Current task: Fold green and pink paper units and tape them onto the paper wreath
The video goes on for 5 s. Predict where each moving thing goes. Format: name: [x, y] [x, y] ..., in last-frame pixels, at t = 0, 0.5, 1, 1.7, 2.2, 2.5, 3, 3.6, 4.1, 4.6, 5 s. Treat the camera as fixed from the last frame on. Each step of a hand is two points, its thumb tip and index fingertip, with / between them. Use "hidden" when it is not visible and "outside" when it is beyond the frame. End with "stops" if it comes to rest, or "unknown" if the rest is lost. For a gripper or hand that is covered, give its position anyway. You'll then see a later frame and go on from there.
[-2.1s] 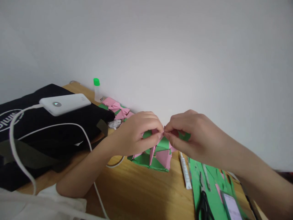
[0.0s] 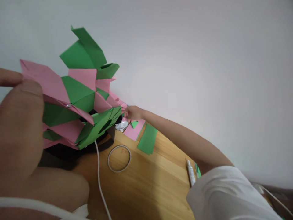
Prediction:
green and pink paper wreath: hidden [127, 137] [157, 179] [154, 164] [153, 162] [153, 162] [151, 158] [149, 185] [147, 187] [144, 191] [146, 170]
right hand: [122, 122]/[123, 119] [169, 100]/[163, 101] [161, 147]/[163, 153] [163, 147]/[158, 148] [163, 146]/[158, 148] [162, 146]/[157, 147] [162, 146]/[158, 144] [160, 154]/[153, 154] [159, 153]/[154, 154] [158, 160]/[152, 156] [157, 148]/[153, 149]

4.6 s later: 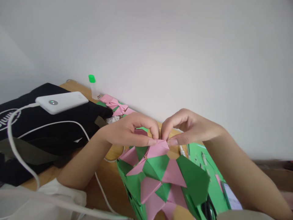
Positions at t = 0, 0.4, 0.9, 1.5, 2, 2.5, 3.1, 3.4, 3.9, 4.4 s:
green and pink paper wreath: [159, 178] [156, 157] [152, 144] [155, 144] [162, 154] [169, 162] [181, 171] [181, 176] [177, 173] [167, 169]
left hand: [157, 141]/[152, 147] [154, 132]/[154, 138] [156, 126]/[153, 134] [160, 124]/[155, 131] [158, 131]/[157, 137] [165, 138]/[168, 143] [176, 174]/[182, 170] [181, 181]/[183, 178] [175, 173]/[174, 173] unknown
right hand: [169, 146]/[162, 143] [165, 135]/[160, 136] [179, 116]/[168, 114] [175, 131]/[166, 132] [183, 149]/[173, 142] [185, 157]/[183, 157] [189, 168]/[191, 169] [186, 172]/[185, 174] [184, 165]/[182, 168] [177, 167]/[170, 161]

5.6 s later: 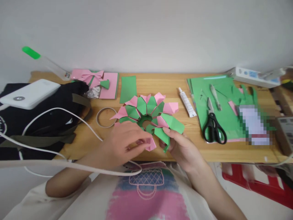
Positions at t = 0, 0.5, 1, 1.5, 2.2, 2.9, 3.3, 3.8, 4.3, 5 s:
green and pink paper wreath: [146, 122] [147, 119] [143, 115] [143, 111] [147, 110] [149, 110] [148, 110] stops
left hand: [150, 145]/[153, 142] [145, 136]/[144, 139] [145, 124]/[143, 126] [148, 116]/[145, 121] [148, 116]/[146, 120] [149, 118]/[148, 122] [151, 122]/[148, 128] [154, 120]/[149, 126] [155, 119]/[151, 125] [157, 118]/[152, 125]
right hand: [163, 127]/[162, 125] [157, 117]/[154, 109] [156, 109]/[152, 104] [156, 107]/[156, 105] [158, 111]/[156, 111] [158, 111]/[157, 111] [161, 108]/[157, 104] [163, 113]/[157, 111] [161, 128]/[164, 117] [168, 117]/[173, 109]

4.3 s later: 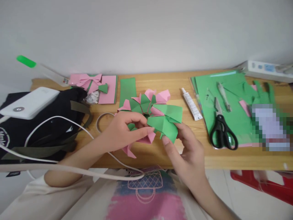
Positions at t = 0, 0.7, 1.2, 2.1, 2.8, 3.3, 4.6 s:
green and pink paper wreath: [147, 120] [146, 119] [145, 119] [143, 117] [144, 118] [142, 115] [140, 116]
left hand: [155, 130]/[151, 136] [158, 128]/[153, 135] [156, 127]/[152, 135] [151, 125]/[147, 132] [153, 127]/[150, 131] [154, 125]/[150, 124] [146, 134]/[150, 127]
right hand: [163, 138]/[166, 127] [170, 126]/[176, 116] [170, 124]/[169, 117] [162, 126]/[169, 112] [161, 124]/[168, 114] [161, 121]/[168, 110] [156, 124]/[165, 110]

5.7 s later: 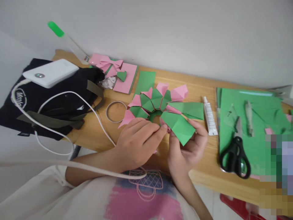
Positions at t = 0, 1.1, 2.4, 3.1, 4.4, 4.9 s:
left hand: [161, 133]/[166, 130] [163, 134]/[170, 130] [174, 127]/[167, 130] [173, 129]/[174, 129] [168, 125]/[168, 127] [167, 124]/[168, 125]
right hand: [171, 133]/[189, 121] [173, 135]/[188, 123] [176, 130]/[182, 123] [175, 130]/[184, 123] [173, 132]/[181, 124] [178, 136]/[181, 123]

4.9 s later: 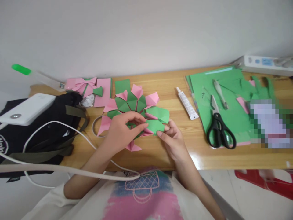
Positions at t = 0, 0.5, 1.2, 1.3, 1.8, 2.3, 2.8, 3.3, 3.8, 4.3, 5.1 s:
green and pink paper wreath: [133, 117] [133, 117] [132, 122] [129, 121] [128, 122] [127, 121] [127, 120] [129, 120] stops
left hand: [146, 123]/[146, 124] [145, 126]/[147, 127] [143, 125]/[151, 116] [142, 124]/[150, 117] [142, 124]/[150, 119] [144, 127]/[149, 116] [142, 123]/[145, 113] [143, 123]/[145, 113] [148, 131]/[147, 113] stops
right hand: [157, 131]/[159, 118] [157, 131]/[163, 120] [153, 132]/[156, 125] [151, 130]/[154, 125] [155, 129]/[156, 122] [150, 131]/[157, 119] [153, 128]/[163, 115] [152, 130]/[157, 122] [152, 130]/[157, 123] [151, 133]/[156, 125] [151, 138]/[156, 125]

